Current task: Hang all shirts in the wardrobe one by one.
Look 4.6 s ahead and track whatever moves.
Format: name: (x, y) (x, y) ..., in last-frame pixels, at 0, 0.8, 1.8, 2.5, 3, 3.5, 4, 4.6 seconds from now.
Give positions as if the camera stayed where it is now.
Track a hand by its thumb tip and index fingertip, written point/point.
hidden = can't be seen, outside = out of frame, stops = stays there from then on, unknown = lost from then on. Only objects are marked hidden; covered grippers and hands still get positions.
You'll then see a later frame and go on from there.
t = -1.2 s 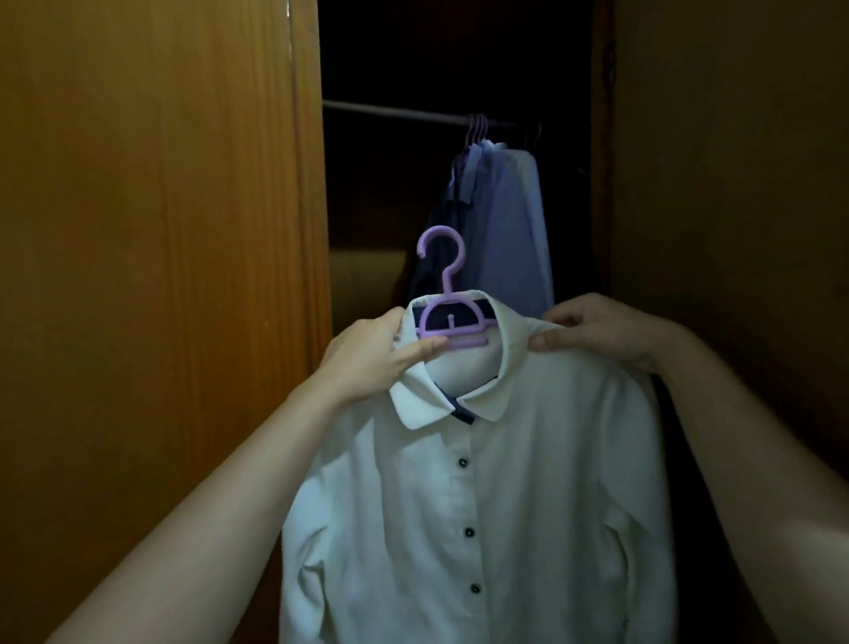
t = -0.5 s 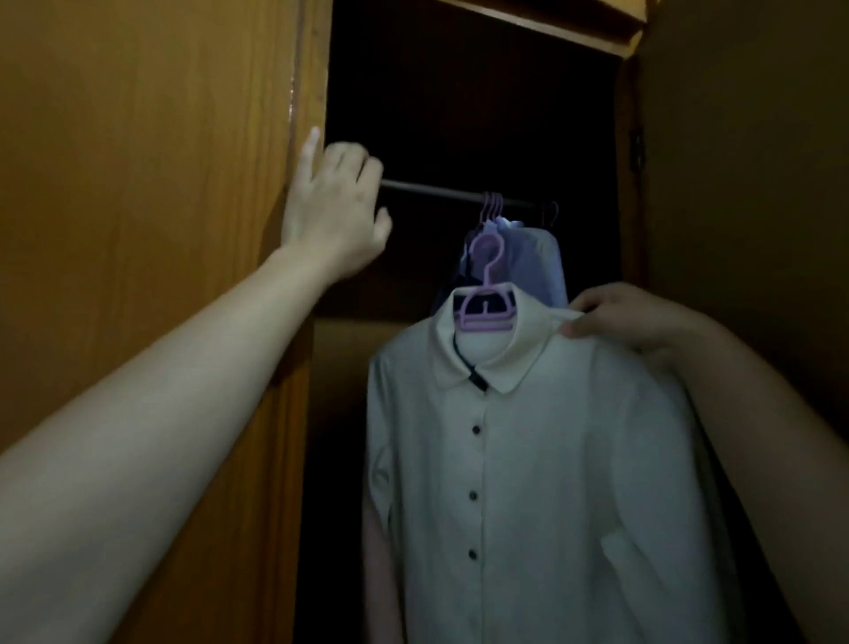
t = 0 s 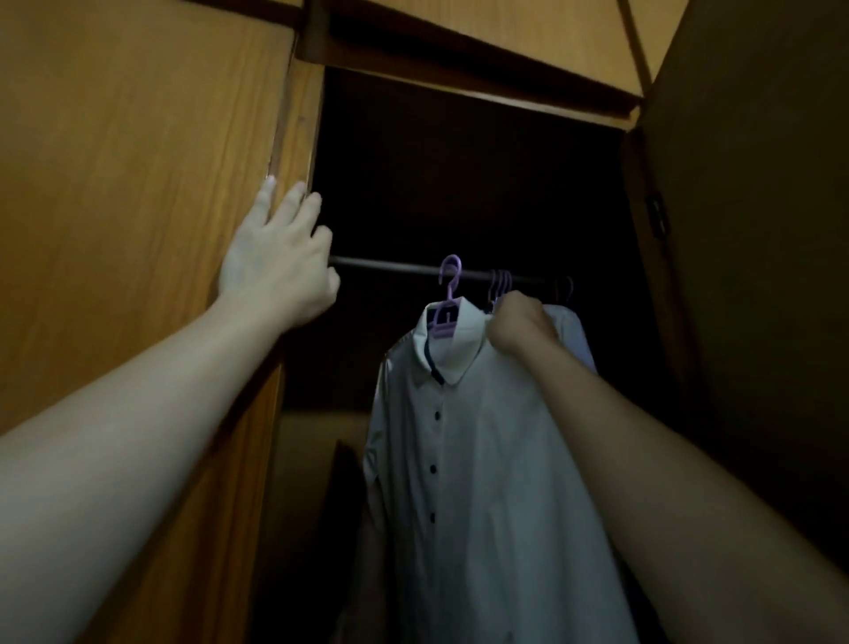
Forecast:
white and pink shirts on purple hangers: (484, 498) (476, 456) (484, 468) (502, 492) (489, 514) (531, 633) stops
wooden wardrobe door: (769, 332) (769, 332) (769, 332) (769, 332) (769, 332) (769, 332) (769, 332) outside
left hand: (337, 263)/(320, 225) (332, 277)/(309, 262) (332, 278)/(309, 265) (329, 279)/(312, 288) (309, 386)/(302, 403) outside unknown
right hand: (497, 319)/(499, 318) (497, 312)/(494, 308) (485, 399)/(497, 391) (514, 436)/(509, 387) (549, 565)/(521, 515) outside unknown

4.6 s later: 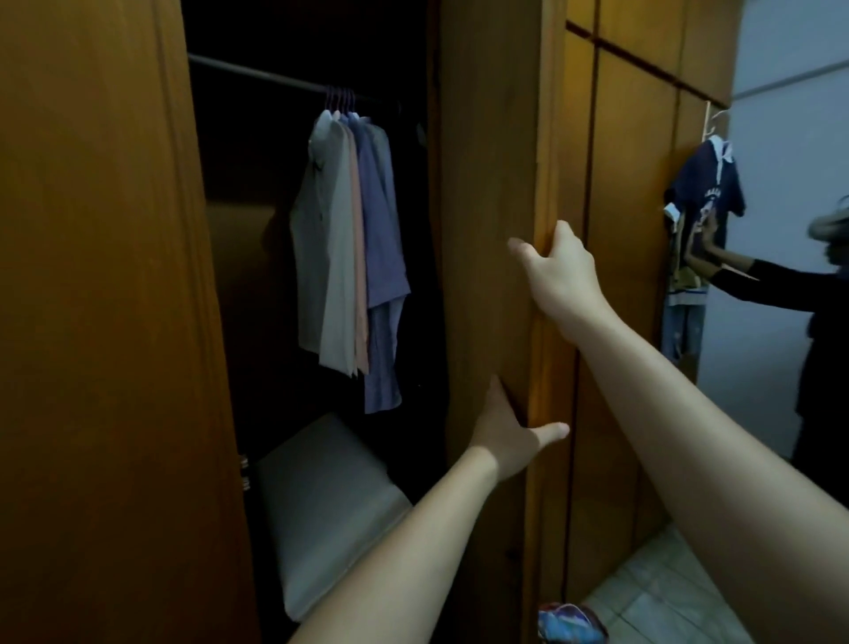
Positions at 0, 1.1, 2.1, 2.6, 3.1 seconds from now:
wooden wardrobe door: (504, 319) (384, 317) hidden hidden (356, 310)
left hand: (571, 421)/(491, 371) (311, 418)/(307, 393) unknown
right hand: (514, 236)/(548, 218) (263, 265)/(306, 229) unknown

